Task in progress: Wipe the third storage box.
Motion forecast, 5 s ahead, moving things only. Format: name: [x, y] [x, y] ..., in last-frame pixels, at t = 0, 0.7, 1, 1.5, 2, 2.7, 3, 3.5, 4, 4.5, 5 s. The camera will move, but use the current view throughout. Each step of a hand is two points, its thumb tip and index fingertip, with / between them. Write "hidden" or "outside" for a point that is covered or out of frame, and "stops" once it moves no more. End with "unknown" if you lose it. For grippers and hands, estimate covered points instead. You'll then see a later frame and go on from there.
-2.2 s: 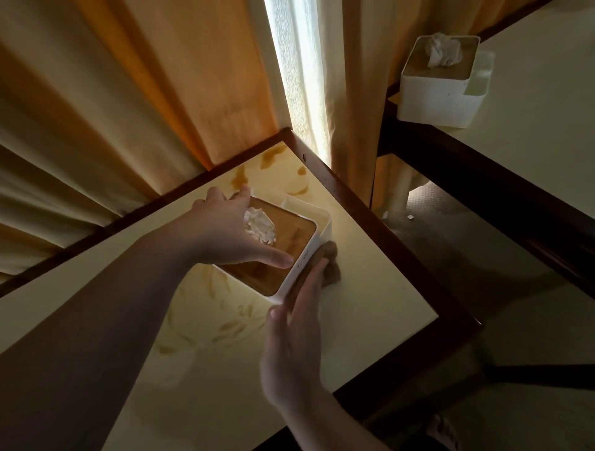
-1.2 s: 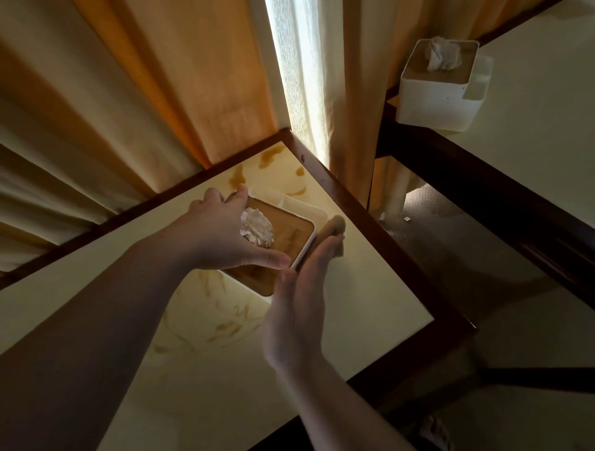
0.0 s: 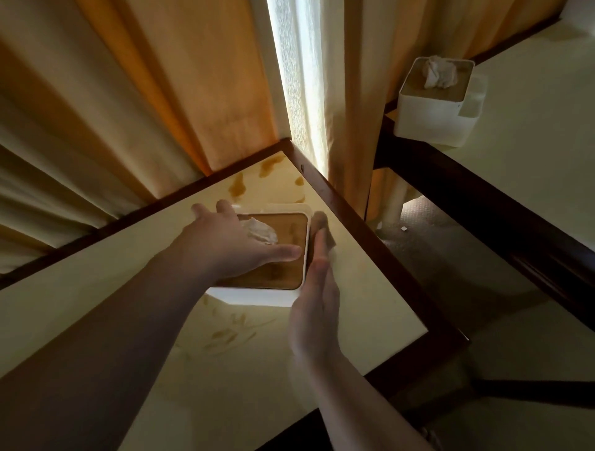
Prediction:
white tissue storage box with wooden lid: [262, 255] [264, 277] [262, 274] [264, 274] [267, 275] [262, 279] [265, 276] [264, 268] [258, 270] [249, 266] [183, 263]
folded brown cloth: [321, 232] [325, 286] [326, 278] [326, 284] [365, 257] [374, 266] [366, 300] stops
left hand: [299, 253]/[228, 201] [300, 234]/[241, 243] [293, 235]/[239, 236] [292, 232]/[242, 225] [292, 234]/[242, 236] [248, 228]/[215, 242] [215, 259]/[201, 262] [185, 240]/[193, 267] [190, 234]/[202, 256] [193, 284]/[196, 259] [152, 316]/[119, 255]
right hand: [321, 257]/[322, 222] [296, 318]/[325, 263] [268, 319]/[317, 263] [293, 296]/[325, 265] [346, 290]/[358, 257] [327, 290]/[346, 249] [326, 252]/[319, 252] [308, 185]/[304, 196] [325, 234]/[323, 239] [268, 289]/[295, 233] [208, 274]/[224, 195]

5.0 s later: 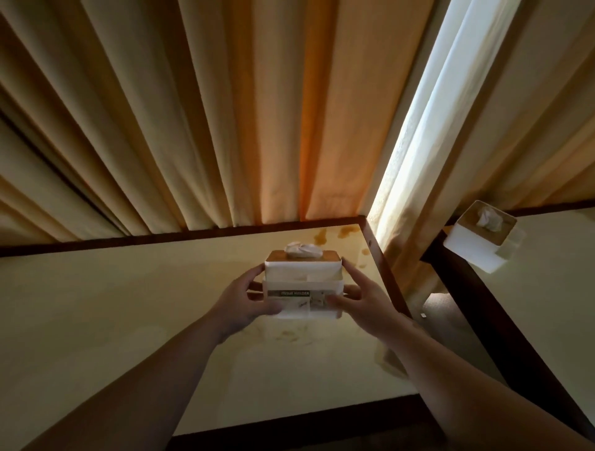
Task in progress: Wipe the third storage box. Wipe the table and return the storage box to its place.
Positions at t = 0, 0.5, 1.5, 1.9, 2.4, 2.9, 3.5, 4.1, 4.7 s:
white tissue storage box with wooden lid: [303, 283] [299, 289] [296, 298] [296, 300] [296, 300] [296, 300] [296, 300] [300, 300] [289, 307]
folded brown cloth: [394, 359] [394, 359] [394, 359] [394, 359] [406, 349] [401, 349] [379, 349] [345, 318] [326, 303]
left hand: [284, 306]/[267, 263] [280, 308]/[257, 262] [275, 289]/[259, 267] [277, 295]/[248, 271] [348, 363]/[331, 340] [405, 361]/[393, 359] [356, 350]/[353, 340] [282, 317]/[305, 280] [276, 333]/[327, 266]
right hand: [325, 296]/[340, 255] [322, 293]/[332, 260] [319, 281]/[313, 270] [327, 288]/[344, 268] [397, 355]/[395, 337] [403, 340]/[391, 316] [385, 348]/[385, 342] [349, 310]/[353, 309] [318, 309]/[331, 294]

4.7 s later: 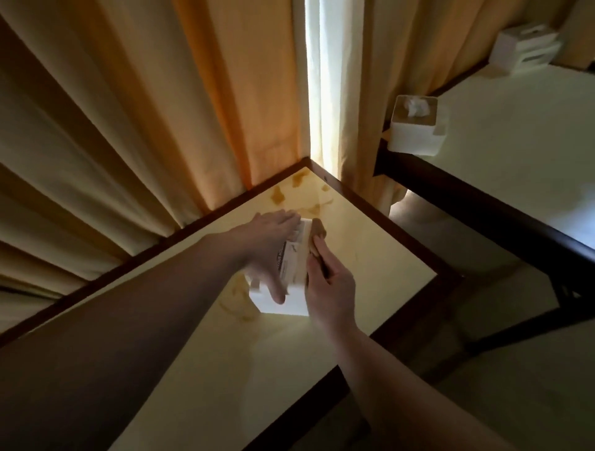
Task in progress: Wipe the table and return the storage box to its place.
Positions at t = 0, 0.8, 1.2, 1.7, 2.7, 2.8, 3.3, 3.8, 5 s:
white tissue storage box with wooden lid: [284, 270] [289, 261] [290, 262] [292, 261] [293, 261] [293, 262] [288, 260] [291, 262] [285, 269]
folded brown cloth: [318, 244] [337, 254] [335, 250] [330, 256] [326, 261] [324, 272] [326, 237] [319, 246] [307, 255]
right hand: [314, 254]/[318, 234] [308, 272]/[330, 236] [307, 265]/[329, 232] [320, 264]/[329, 244] [320, 265]/[327, 246] [319, 285]/[320, 259] [316, 247]/[321, 224] [314, 239]/[313, 230] [303, 267]/[309, 238]

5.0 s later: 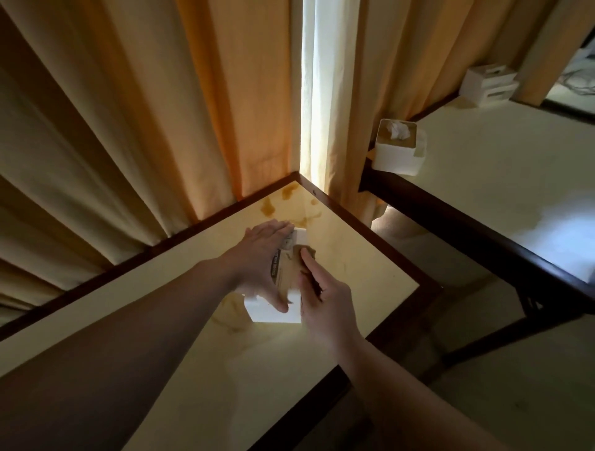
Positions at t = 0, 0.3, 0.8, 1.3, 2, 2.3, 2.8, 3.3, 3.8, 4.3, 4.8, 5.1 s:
white tissue storage box with wooden lid: [279, 279] [280, 278] [285, 274] [281, 268] [251, 253] [221, 240] [211, 233] stops
folded brown cloth: [303, 265] [334, 252] [342, 273] [350, 288] [350, 288] [350, 288] [350, 288] [350, 288] [339, 277] [277, 307] [229, 301] [266, 276]
left hand: [290, 307]/[293, 225] [291, 307]/[292, 223] [293, 305]/[290, 219] [306, 293]/[226, 249] [269, 265]/[233, 275] [235, 264]/[179, 255] [211, 268]/[177, 244] [219, 319]/[201, 305] [239, 361]/[181, 335] [239, 365]/[177, 332] [208, 363]/[170, 343] [197, 367]/[170, 343]
right hand: [298, 276]/[304, 249] [332, 266]/[335, 241] [334, 284]/[344, 258] [294, 219]/[294, 201] [270, 221]/[265, 216] [253, 231]/[251, 220] [253, 247]/[238, 237] [293, 258]/[291, 242] [313, 291]/[320, 259] [257, 339]/[256, 302] [207, 333]/[215, 302] [246, 295]/[252, 267]

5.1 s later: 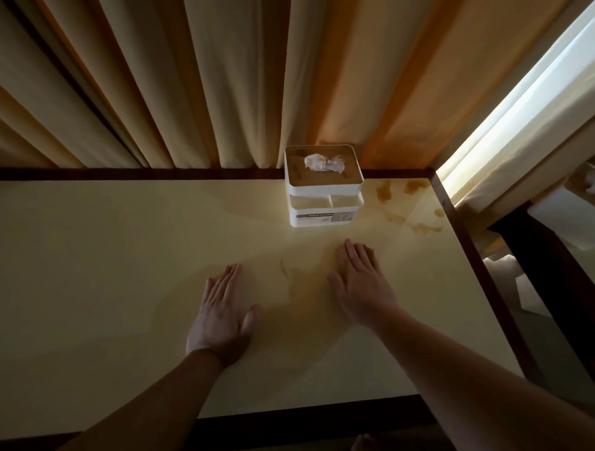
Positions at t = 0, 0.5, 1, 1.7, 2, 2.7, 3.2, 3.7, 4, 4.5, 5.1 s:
folded brown cloth: [361, 262] [361, 276] [329, 292] [275, 293] [235, 249] [315, 320] [456, 248] [459, 228] [429, 190] [435, 183] [424, 176]
left hand: [253, 305]/[239, 266] [254, 301]/[237, 266] [244, 297]/[227, 269] [190, 298]/[176, 267] [186, 297]/[176, 271] [237, 306]/[224, 280] [368, 256]/[347, 232] [373, 242]/[353, 224] [382, 244]/[352, 225] [386, 247]/[355, 221] [385, 249]/[354, 223]
right hand: [329, 267]/[344, 242] [332, 287]/[341, 258] [300, 312]/[307, 283] [251, 326]/[258, 293] [210, 265]/[218, 238] [286, 343]/[292, 302] [427, 246]/[435, 228] [427, 237]/[435, 216] [400, 193]/[408, 180] [408, 183]/[413, 174] [397, 177]/[402, 165]

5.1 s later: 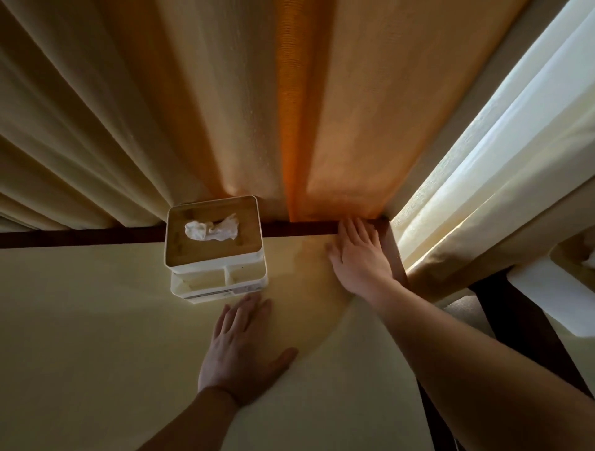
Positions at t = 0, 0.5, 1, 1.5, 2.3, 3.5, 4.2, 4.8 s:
white tissue storage box with wooden lid: [217, 248] [217, 248] [217, 248] [217, 248] [217, 248] [217, 248] [332, 248] [363, 250]
folded brown cloth: [361, 238] [386, 260] [355, 267] [368, 302] [396, 293] [334, 399] stops
left hand: [293, 348]/[267, 303] [285, 349]/[265, 308] [277, 349]/[265, 308] [275, 351]/[264, 308] [265, 342]/[264, 303] [192, 317]/[157, 295] [308, 285]/[287, 231] [324, 290]/[304, 235]
right hand: [328, 239]/[343, 217] [349, 269]/[365, 239] [324, 283]/[328, 251] [344, 330]/[341, 287] [358, 308]/[372, 273] [240, 311]/[281, 258] [339, 280]/[372, 252] [372, 308]/[409, 276]

